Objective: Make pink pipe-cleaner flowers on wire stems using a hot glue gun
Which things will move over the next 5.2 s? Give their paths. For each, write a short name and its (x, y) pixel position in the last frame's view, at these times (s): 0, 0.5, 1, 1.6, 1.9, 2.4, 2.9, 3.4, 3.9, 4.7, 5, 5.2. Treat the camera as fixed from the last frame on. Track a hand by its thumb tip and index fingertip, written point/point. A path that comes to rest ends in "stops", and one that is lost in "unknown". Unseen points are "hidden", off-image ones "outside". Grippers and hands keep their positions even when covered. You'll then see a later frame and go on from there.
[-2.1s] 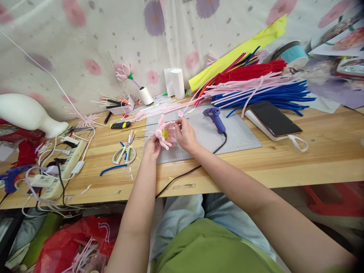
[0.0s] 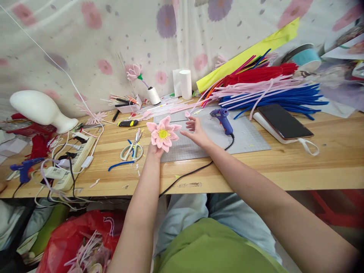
pink pipe-cleaner flower with yellow center on wire stem: hidden (170, 133) (174, 136) (177, 130) (178, 130) (178, 129) (178, 129) (178, 130) (178, 130) (179, 131) (175, 128) (169, 128)
right hand: (180, 132)/(188, 119) (174, 134)/(180, 117) (178, 130)/(190, 112) stops

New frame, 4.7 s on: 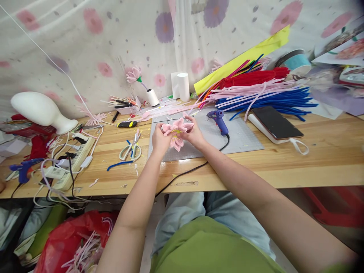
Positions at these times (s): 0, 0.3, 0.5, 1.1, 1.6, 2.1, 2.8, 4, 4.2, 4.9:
pink pipe-cleaner flower with yellow center on wire stem: (177, 132) (172, 129) (167, 129) (171, 127) (166, 130) (156, 130) (174, 133) (174, 136) (176, 133) (178, 128)
left hand: (176, 133)/(167, 127) (172, 132)/(161, 127) (166, 131)/(154, 128) (171, 131)/(159, 128) (165, 132)/(154, 129) (156, 131)/(146, 129) (177, 134)/(169, 129) (177, 142)/(174, 131) (175, 140)/(172, 127) (159, 130)/(157, 132)
right hand: (176, 134)/(184, 116) (180, 129)/(185, 115) (183, 129)/(182, 128) (174, 135)/(174, 136) (184, 132)/(183, 133) (191, 123)/(194, 130) (177, 134)/(182, 120) (176, 136)/(181, 119) (177, 134)/(182, 118) (182, 128)/(188, 118)

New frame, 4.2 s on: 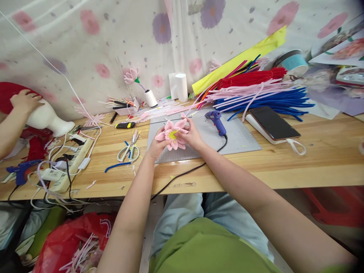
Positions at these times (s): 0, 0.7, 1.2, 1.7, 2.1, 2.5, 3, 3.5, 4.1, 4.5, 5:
left hand: (173, 141)/(170, 128) (157, 132)/(154, 134) (170, 139)/(169, 144) (170, 137)/(169, 142) (172, 141)/(169, 142) unknown

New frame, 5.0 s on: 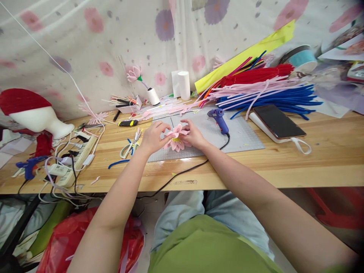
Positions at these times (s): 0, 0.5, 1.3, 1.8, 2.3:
left hand: (174, 136)/(171, 133) (167, 129)/(166, 131) (164, 124)/(168, 129) (175, 138)/(174, 138) unknown
right hand: (179, 137)/(180, 123) (180, 132)/(181, 124) (183, 128)/(185, 130) stops

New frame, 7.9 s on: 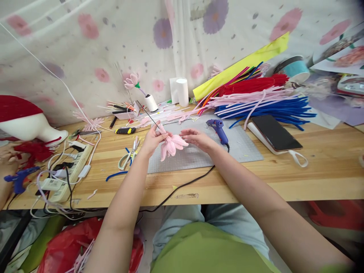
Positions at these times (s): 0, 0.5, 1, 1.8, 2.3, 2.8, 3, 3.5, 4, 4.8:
pink pipe-cleaner flower with yellow center on wire stem: (171, 143) (174, 137) (164, 133) (149, 130) (137, 132) (128, 133) (125, 133) (108, 134) (116, 132) (145, 130)
small pink pipe-cleaner petal piece: hidden hidden hidden (182, 118) (177, 118) (142, 129) (142, 129) (142, 129) (142, 129) hidden
left hand: (169, 134)/(163, 122) (175, 130)/(175, 118) (164, 136)/(168, 137) (155, 136)/(155, 137) (144, 135)/(144, 137) (135, 136)/(136, 137) (131, 136)/(133, 138) (112, 140)/(115, 139) (124, 139)/(123, 141) (148, 136)/(148, 138)
right hand: (184, 138)/(182, 133) (171, 133)/(174, 124) (161, 137)/(158, 138) (178, 128)/(177, 123) (179, 126)/(178, 124) (169, 127)/(165, 121) (170, 130)/(167, 128) (153, 148)/(151, 147) (140, 157)/(141, 151) (170, 131)/(163, 115)

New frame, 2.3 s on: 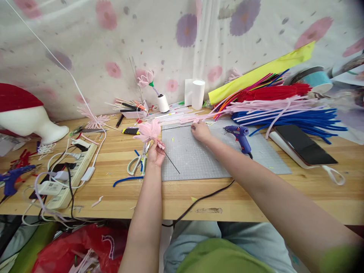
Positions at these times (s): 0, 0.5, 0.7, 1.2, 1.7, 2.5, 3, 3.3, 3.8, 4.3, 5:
pink pipe-cleaner flower with yellow center on wire stem: (151, 133) (141, 133) (137, 133) (119, 134) (129, 131) (161, 132) (170, 136) (171, 135) (175, 132) stops
small pink pipe-cleaner petal piece: (196, 121) (164, 131) (164, 131) (164, 131) (164, 131) hidden hidden hidden hidden hidden hidden
left hand: (157, 137)/(157, 139) (148, 137)/(149, 139) (143, 137)/(145, 140) (123, 140)/(127, 139) (137, 141)/(136, 143) (163, 139)/(164, 141) (171, 139)/(172, 140) (170, 137)/(172, 139) (171, 132)/(172, 133) (177, 138)/(174, 144) (176, 142)/(173, 146)
right hand: (193, 129)/(191, 127) (182, 129)/(177, 123) (182, 133)/(178, 131) (166, 151)/(163, 151) (151, 160)/(151, 154) (188, 135)/(181, 117) (179, 128)/(171, 123) (181, 141)/(171, 123) (178, 141)/(171, 124) (181, 139)/(176, 118) (188, 131)/(185, 123)

